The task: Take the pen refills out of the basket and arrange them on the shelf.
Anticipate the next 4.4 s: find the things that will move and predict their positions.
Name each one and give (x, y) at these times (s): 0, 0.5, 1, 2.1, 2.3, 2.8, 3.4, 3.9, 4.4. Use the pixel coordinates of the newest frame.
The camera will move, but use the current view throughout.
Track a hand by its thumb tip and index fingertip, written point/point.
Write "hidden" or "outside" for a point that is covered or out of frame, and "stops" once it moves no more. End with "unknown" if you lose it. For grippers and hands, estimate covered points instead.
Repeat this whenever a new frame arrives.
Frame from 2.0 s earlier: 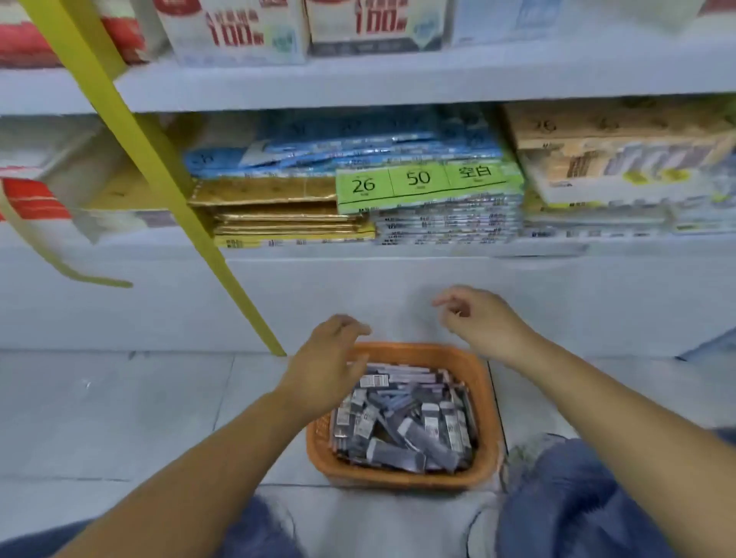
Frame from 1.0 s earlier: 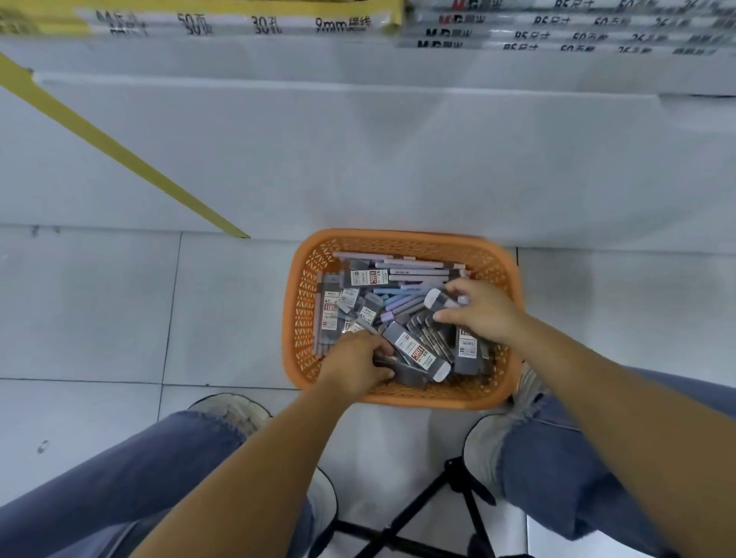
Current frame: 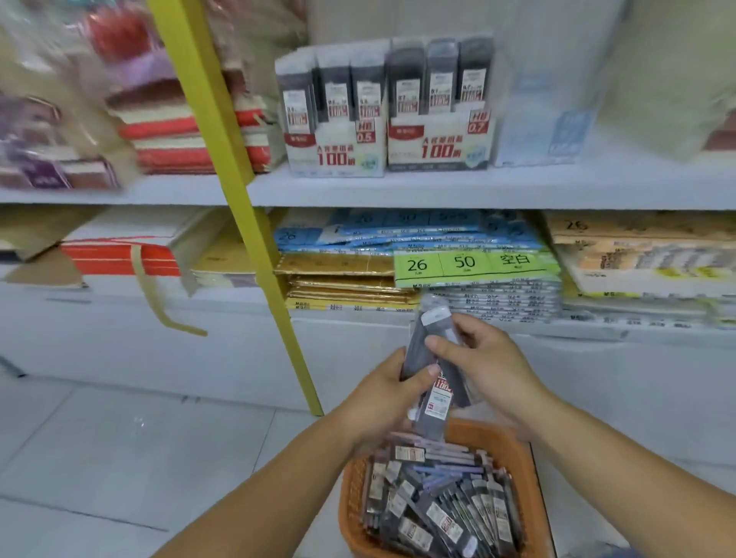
gray refill case with white cap: (450, 360) (471, 215) (466, 215) (317, 42) (319, 85) (307, 82) (307, 82) hidden hidden
gray refill case with white cap: (438, 385) (419, 275) (399, 249) (302, 183) (294, 185) (339, 191) (365, 99) (320, 94) (325, 78)
gray 0.7 refill case: (416, 349) (390, 221) (361, 203) (244, 147) (236, 149) (285, 145) (272, 172) (237, 157) (241, 155)
left hand: (437, 365)/(438, 353) (419, 257)/(415, 233) (393, 231)/(384, 204) (282, 165)/(278, 147) (272, 165)/(268, 149) (325, 171)/(328, 151) (291, 174)/(295, 163) (256, 150)/(262, 143) (262, 150)/(265, 143)
right hand: (427, 338)/(424, 327) (441, 195)/(458, 148) (459, 173)/(430, 169) (323, 22)/outside (321, 66)/(320, 39) (328, 148)/(319, 107) (374, 71)/(394, 19) (310, 58)/(305, 20) (311, 36)/(311, 18)

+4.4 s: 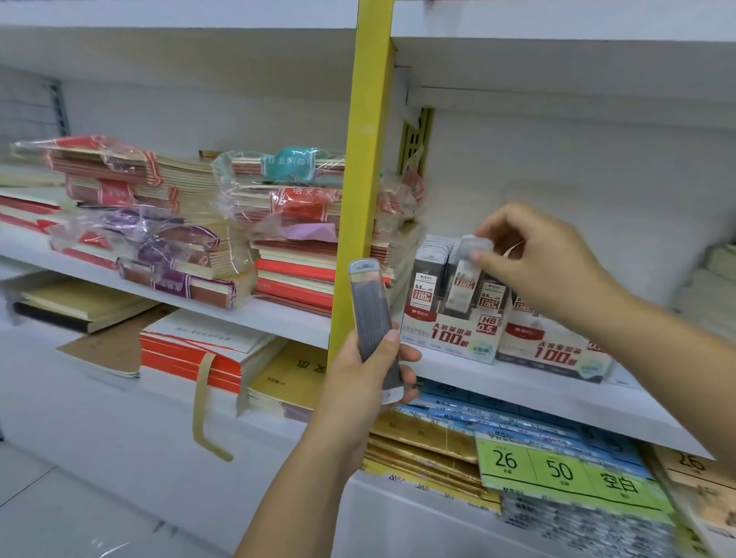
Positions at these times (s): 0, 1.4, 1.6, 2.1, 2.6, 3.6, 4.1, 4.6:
gray 0.7 refill case: (374, 327) (478, 376) (503, 390) (517, 400) (625, 256) hidden hidden hidden
gray refill case with white cap: hidden (448, 385) (467, 402) (461, 397) (473, 352) (528, 393) (540, 403) (572, 342)
left hand: (395, 328)/(398, 320) (490, 412)/(489, 392) (490, 401)/(498, 401) (508, 435)/(488, 380) (481, 351)/(495, 346) (546, 399)/(566, 382) (511, 396)/(508, 372) (477, 343)/(475, 315)
right hand: (466, 252)/(472, 241) (493, 355)/(494, 321) (516, 374)/(513, 346) (544, 374)/(540, 349) (645, 242)/(681, 221) (567, 367)/(562, 364) (566, 419)/(572, 398) (556, 345)/(582, 269)

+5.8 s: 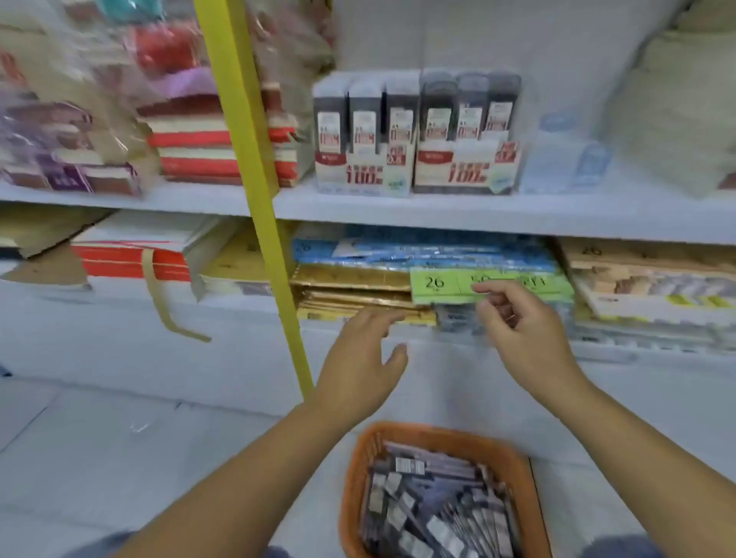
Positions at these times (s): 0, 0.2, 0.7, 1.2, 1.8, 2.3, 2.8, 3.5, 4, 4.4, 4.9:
gray refill case with white cap: hidden hidden (441, 543) (444, 539) (459, 526) (471, 510) (472, 441) (514, 269) (472, 269) (493, 233) (410, 67)
gray 0.7 refill case: hidden hidden hidden hidden hidden hidden (448, 465) (443, 314) (393, 258) (407, 263) (315, 215)
gray 0.7 refill case: hidden hidden hidden hidden hidden (380, 493) (428, 462) (415, 304) (370, 250) (382, 251) (286, 214)
left hand: (401, 341)/(403, 311) (399, 460)/(399, 433) (387, 534)/(377, 505) (406, 533)/(375, 490) (392, 527)/(388, 509) (378, 502)/(378, 490) (429, 467)/(443, 451) (443, 317)/(443, 299) (409, 255)/(401, 231) (432, 257)/(410, 232) (333, 205)/(315, 186)
right hand: (479, 300)/(470, 289) (495, 448)/(485, 440) (437, 553)/(460, 499) (444, 550)/(450, 515) (457, 536)/(454, 510) (464, 517)/(455, 500) (453, 443)/(450, 423) (481, 270)/(474, 255) (461, 285)/(467, 262) (513, 233)/(494, 216) (425, 45)/(440, 13)

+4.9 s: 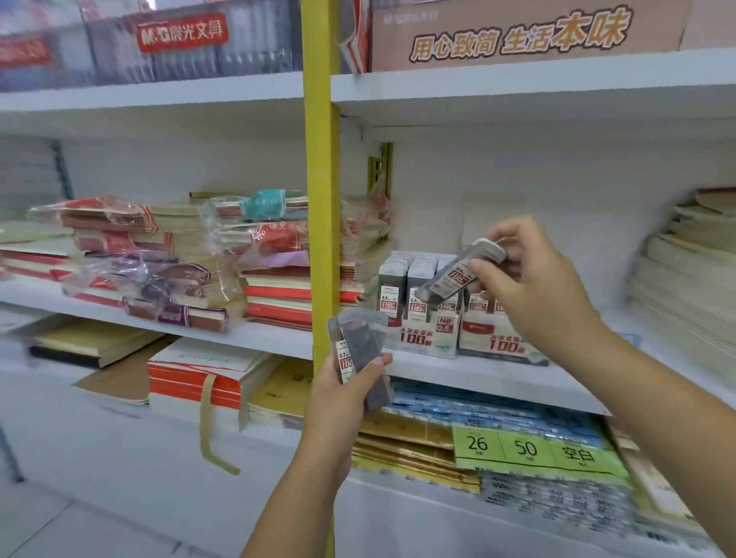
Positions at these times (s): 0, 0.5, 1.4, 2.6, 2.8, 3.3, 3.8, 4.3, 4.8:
gray refill case with white cap: (459, 274) (416, 295) stops
gray 0.7 refill case: (368, 362) (363, 349) (470, 384) (516, 272) (507, 285) (505, 292) stops
gray 0.7 refill case: hidden hidden (448, 388) (429, 333) (439, 336) (468, 345) (503, 378) (515, 373) (544, 261)
gray 0.7 refill case: (344, 360) (339, 347) (429, 384) hidden hidden (451, 348) (472, 367) (457, 366) (455, 347)
left hand: (385, 356)/(370, 338) (383, 345)/(370, 323) (459, 382)/(461, 373) (441, 341)/(447, 353) (446, 343)/(462, 355) (471, 351)/(482, 339) (506, 377)/(498, 355) (484, 367)/(483, 360) (460, 344)/(473, 344)
right hand: (469, 258)/(482, 246) (414, 283)/(413, 261) (486, 358)/(492, 336) (522, 252)/(524, 234) (509, 265)/(505, 250) (497, 321)/(491, 304) (523, 336)/(518, 325) (531, 342)/(537, 320) (546, 245)/(552, 228)

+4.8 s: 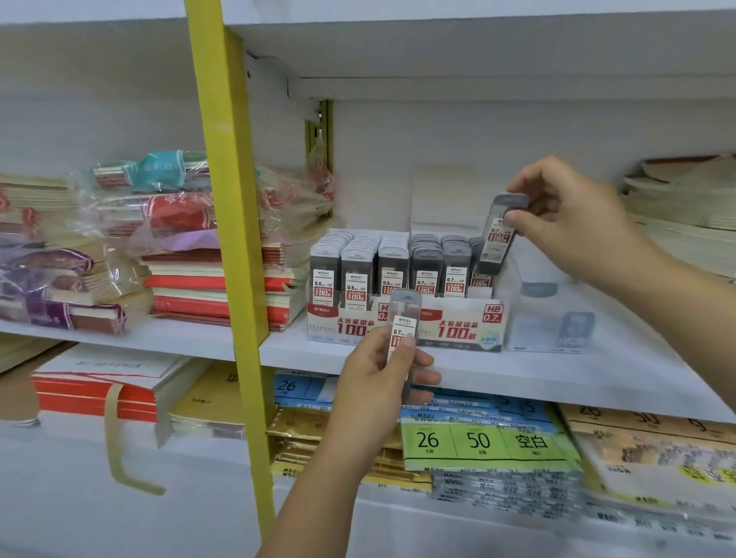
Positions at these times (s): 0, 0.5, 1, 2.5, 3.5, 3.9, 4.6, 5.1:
gray 0.7 refill case: (498, 236) (484, 277) hidden hidden hidden hidden hidden hidden
gray 0.7 refill case: (401, 338) (405, 337) (473, 282) hidden hidden hidden hidden hidden
left hand: (407, 334)/(421, 334) (410, 333)/(423, 329) (441, 329)/(442, 308) outside outside outside outside outside
right hand: (501, 217)/(507, 195) (483, 243)/(485, 237) (495, 248)/(484, 228) outside outside outside outside outside

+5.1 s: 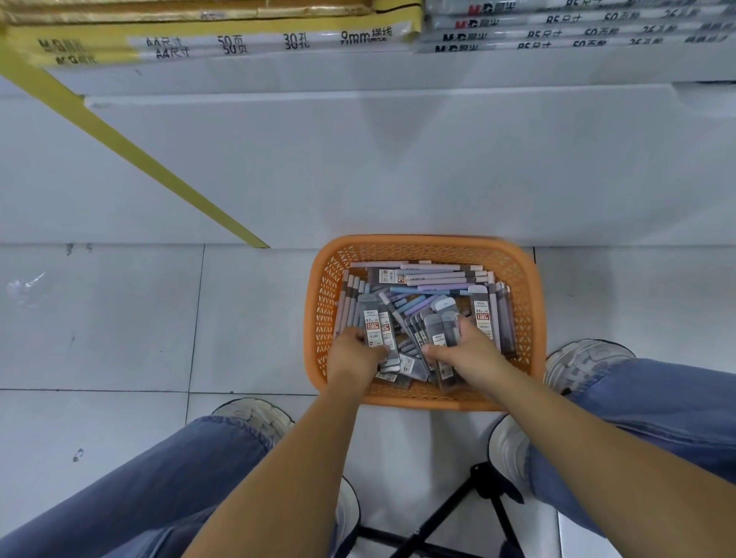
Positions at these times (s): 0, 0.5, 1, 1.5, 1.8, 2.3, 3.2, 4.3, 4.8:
gray 0.7 refill case: (440, 343) (455, 338) (437, 300) (547, 76) hidden hidden hidden hidden hidden
bunch of gray refill cases: (374, 326) (372, 318) (376, 284) (377, 69) hidden hidden hidden hidden hidden
left hand: (387, 347)/(377, 337) (384, 343)/(379, 332) (420, 322)/(415, 289) (527, 205)/(548, 94) unknown
right hand: (418, 345)/(441, 314) (435, 334)/(451, 312) (407, 293)/(417, 265) unknown

